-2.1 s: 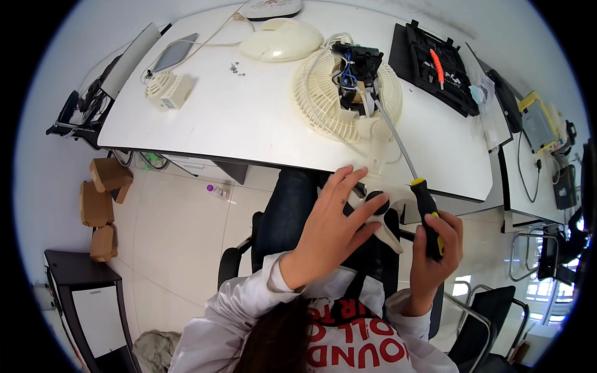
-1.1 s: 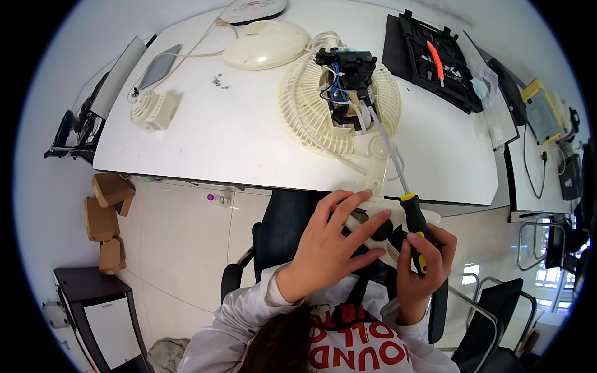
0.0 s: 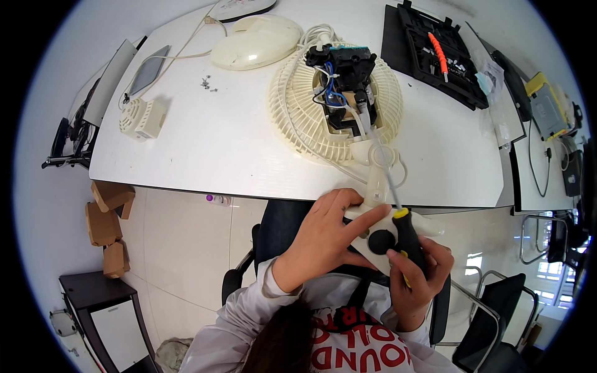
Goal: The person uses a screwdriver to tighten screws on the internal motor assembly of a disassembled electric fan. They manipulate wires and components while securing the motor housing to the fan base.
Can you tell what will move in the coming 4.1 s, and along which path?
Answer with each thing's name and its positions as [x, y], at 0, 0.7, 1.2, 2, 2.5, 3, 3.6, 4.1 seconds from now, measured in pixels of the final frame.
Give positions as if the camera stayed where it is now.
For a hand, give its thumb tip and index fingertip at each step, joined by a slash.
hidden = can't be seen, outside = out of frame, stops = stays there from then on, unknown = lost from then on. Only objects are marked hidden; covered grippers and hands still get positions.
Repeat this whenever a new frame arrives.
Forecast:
right hand: [397, 259]/[390, 255] [396, 258]/[391, 255] [396, 258]/[390, 256] [397, 262]/[389, 257] [395, 262]/[388, 256] [394, 261]/[387, 253] [390, 257]/[422, 247] [402, 256]/[430, 237]

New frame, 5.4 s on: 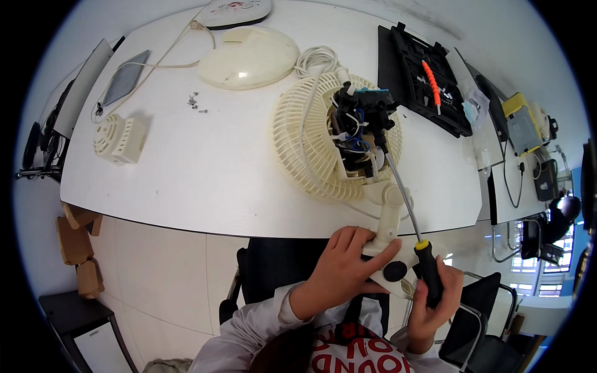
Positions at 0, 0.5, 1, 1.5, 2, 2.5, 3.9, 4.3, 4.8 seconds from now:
black and yellow screwdriver: [422, 244] [424, 242] [415, 243] [407, 216] [396, 209] [406, 206] stops
cream disassembled electric fan: [358, 177] [357, 175] [354, 172] [356, 150] [356, 142] stops
left hand: [384, 286]/[399, 241] [389, 291]/[400, 237] [409, 262]/[412, 238] [414, 232]/[410, 215] [411, 228]/[401, 207] [412, 228]/[399, 202] [416, 220]/[409, 202] [411, 223]/[416, 191] [420, 218]/[416, 193]
right hand: [416, 282]/[438, 258] [415, 280]/[431, 264] [404, 291]/[404, 285] [392, 293]/[447, 259] [388, 282]/[409, 272] [394, 282]/[410, 277] [394, 284]/[403, 273] [410, 276]/[429, 256] [413, 273]/[414, 266]

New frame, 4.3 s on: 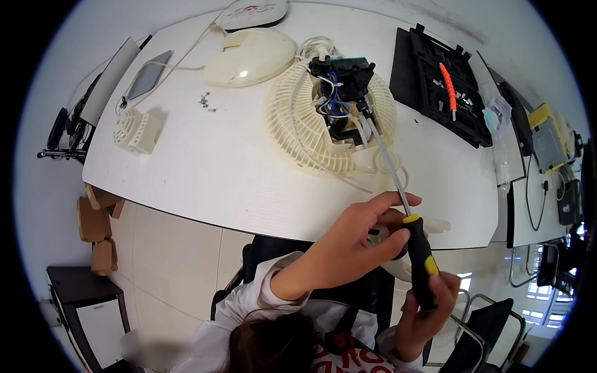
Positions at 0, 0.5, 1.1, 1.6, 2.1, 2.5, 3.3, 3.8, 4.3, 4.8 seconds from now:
black and yellow screwdriver: [410, 218] [407, 219] [406, 220] [418, 224] [404, 220] [406, 221] [395, 223] [390, 222] [393, 223] [388, 225]
left hand: [403, 237]/[415, 202] [412, 233]/[415, 205] [412, 231]/[412, 206] [400, 212]/[399, 181] [376, 160]/[351, 112] [376, 160]/[352, 112] [369, 175]/[371, 164] [387, 178]/[394, 194] [390, 178]/[396, 185] [391, 181]/[396, 189]
right hand: [402, 295]/[423, 276] [405, 293]/[402, 285] [387, 295]/[430, 271] [407, 290]/[429, 276] [401, 285]/[421, 269] [399, 284]/[421, 271] [384, 283]/[400, 274] [367, 294]/[393, 276] [383, 294]/[388, 295] [372, 297]/[371, 296]

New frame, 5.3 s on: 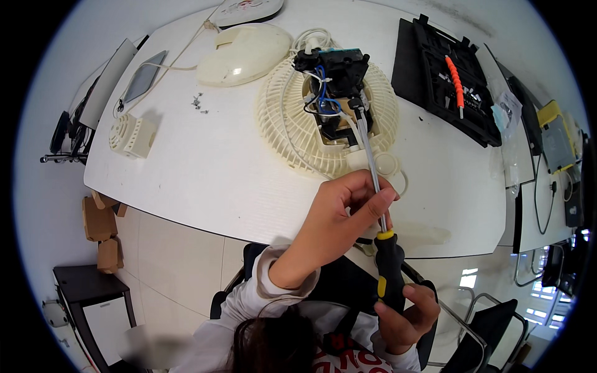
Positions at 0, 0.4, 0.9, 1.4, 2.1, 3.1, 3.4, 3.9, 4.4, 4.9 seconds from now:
black and yellow screwdriver: [384, 235] [383, 233] [388, 231] [391, 230] [390, 230] [397, 225] [396, 224] stops
left hand: [389, 190]/[395, 195] [387, 188]/[393, 193] [390, 186]/[397, 191] [391, 189]/[396, 191] [392, 187]/[395, 191] [400, 198]/[394, 201] [398, 197]/[390, 203] [399, 194]/[397, 192] [399, 192]/[394, 194] [399, 187]/[396, 200]
right hand: [370, 307]/[368, 307] [369, 305]/[365, 305] [378, 295]/[396, 292] [380, 295]/[387, 292] [389, 290]/[394, 290] [399, 296]/[398, 297] [391, 298]/[396, 297] [387, 297]/[424, 271] [380, 291]/[382, 293] [378, 297]/[419, 263]

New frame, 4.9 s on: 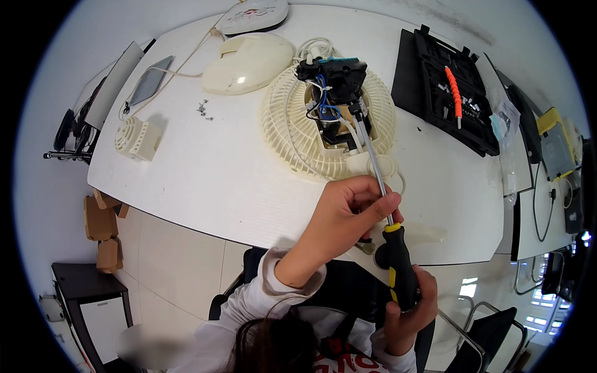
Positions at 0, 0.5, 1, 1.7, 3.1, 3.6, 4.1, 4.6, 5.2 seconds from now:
black and yellow screwdriver: [393, 228] [399, 225] [403, 223] [403, 226] [412, 239] [506, 232] [438, 117] [415, 115] [417, 113]
cream disassembled electric fan: [342, 151] [342, 151] [342, 151] [342, 151] [355, 148] [357, 149] [355, 146] stops
left hand: [395, 195]/[393, 208] [398, 201]/[399, 190] [400, 208]/[397, 205] [391, 194]/[395, 189] [351, 123]/[348, 114] [349, 125]/[350, 118] [353, 126]/[353, 115] stops
right hand: [374, 302]/[415, 269] [395, 287]/[396, 284] [410, 301]/[430, 262] [402, 283]/[410, 276] [409, 292]/[430, 282] [541, 282]/[544, 248] [398, 114]/[404, 91] [376, 109]/[380, 90] [377, 110]/[381, 93]

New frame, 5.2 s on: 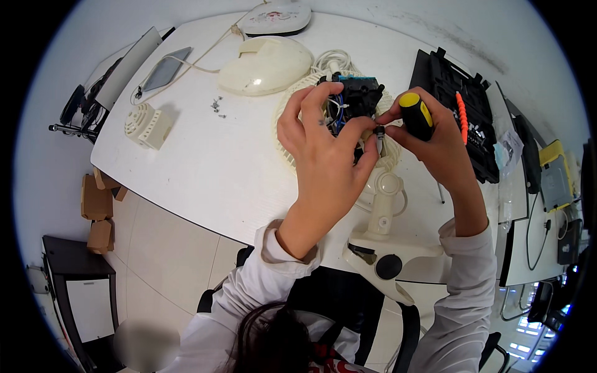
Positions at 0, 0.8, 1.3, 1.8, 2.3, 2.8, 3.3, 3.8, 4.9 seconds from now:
black and yellow screwdriver: [424, 136] [420, 123] [425, 129] [422, 131] [421, 128] [427, 135] [476, 159] [507, 231] [442, 222]
right hand: [387, 129]/[393, 114] [384, 124]/[385, 106] [390, 130]/[388, 110] [388, 132]/[384, 110] [388, 131]/[383, 111] [390, 138]/[385, 112] [441, 145]/[441, 113] [541, 282]/[539, 230] [460, 269]/[466, 240]

